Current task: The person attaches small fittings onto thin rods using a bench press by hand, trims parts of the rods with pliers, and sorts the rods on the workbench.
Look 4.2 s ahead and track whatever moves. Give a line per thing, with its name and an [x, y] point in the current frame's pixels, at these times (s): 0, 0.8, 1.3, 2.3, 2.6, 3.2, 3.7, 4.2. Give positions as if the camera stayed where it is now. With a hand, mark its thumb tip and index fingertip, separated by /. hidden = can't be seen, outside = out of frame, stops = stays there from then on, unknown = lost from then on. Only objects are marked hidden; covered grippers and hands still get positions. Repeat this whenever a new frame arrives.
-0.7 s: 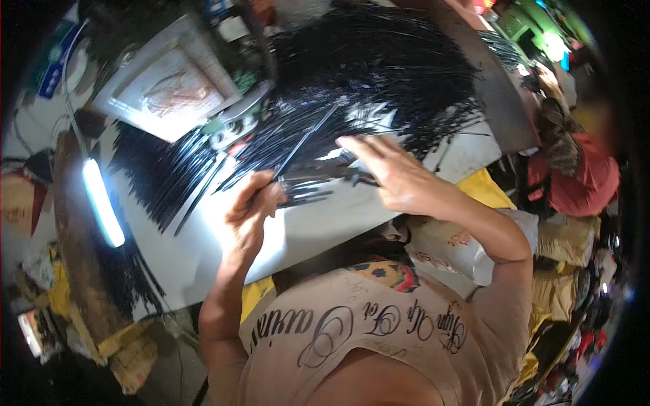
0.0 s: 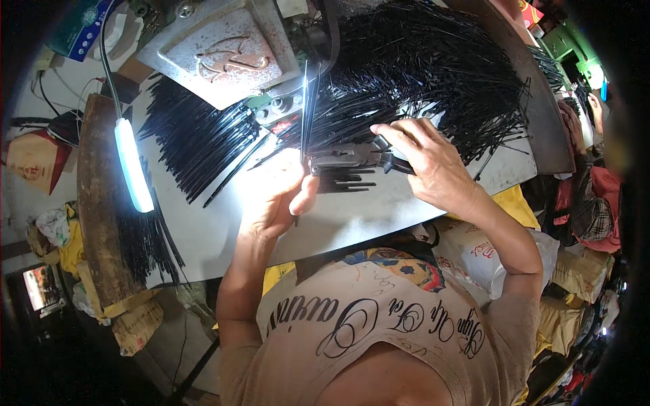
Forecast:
black-handled pliers: [372, 156] [446, 158] [502, 191] [499, 154] [496, 140] stops
folded black umbrella rib: [306, 140] [296, 145] [309, 160] [339, 186] [377, 212] [313, 202] [305, 208] [319, 222]
left hand: [295, 169]/[306, 166] [284, 167]/[297, 161] [301, 180]/[299, 178] [316, 187]/[322, 181] [357, 190]/[367, 189] [301, 181]/[304, 173] [296, 182]/[299, 177] [327, 195]/[331, 187]
right hand: [411, 160]/[382, 128] [469, 162]/[458, 135] [517, 201]/[512, 178] [468, 129]/[463, 131] [353, 140]/[337, 166] [479, 177]/[477, 158] [445, 145]/[449, 132] [363, 160]/[349, 173]

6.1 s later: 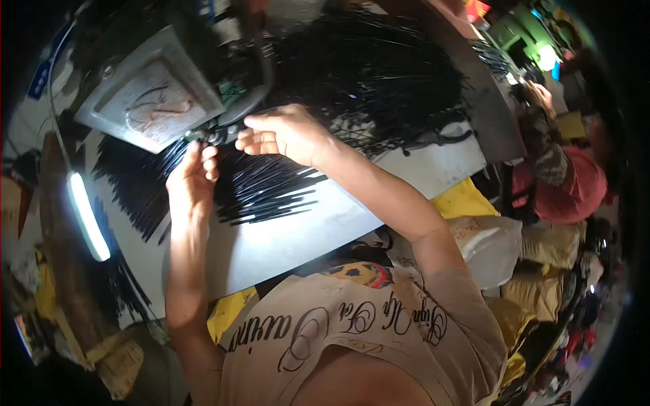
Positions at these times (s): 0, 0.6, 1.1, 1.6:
left hand: [197, 140]/[208, 142] [199, 161]/[204, 161] [214, 171]/[214, 157] [220, 172]/[214, 149]
right hand: [262, 115]/[252, 118] [387, 127]/[382, 122] [386, 131]/[381, 125] [245, 140]/[244, 139]

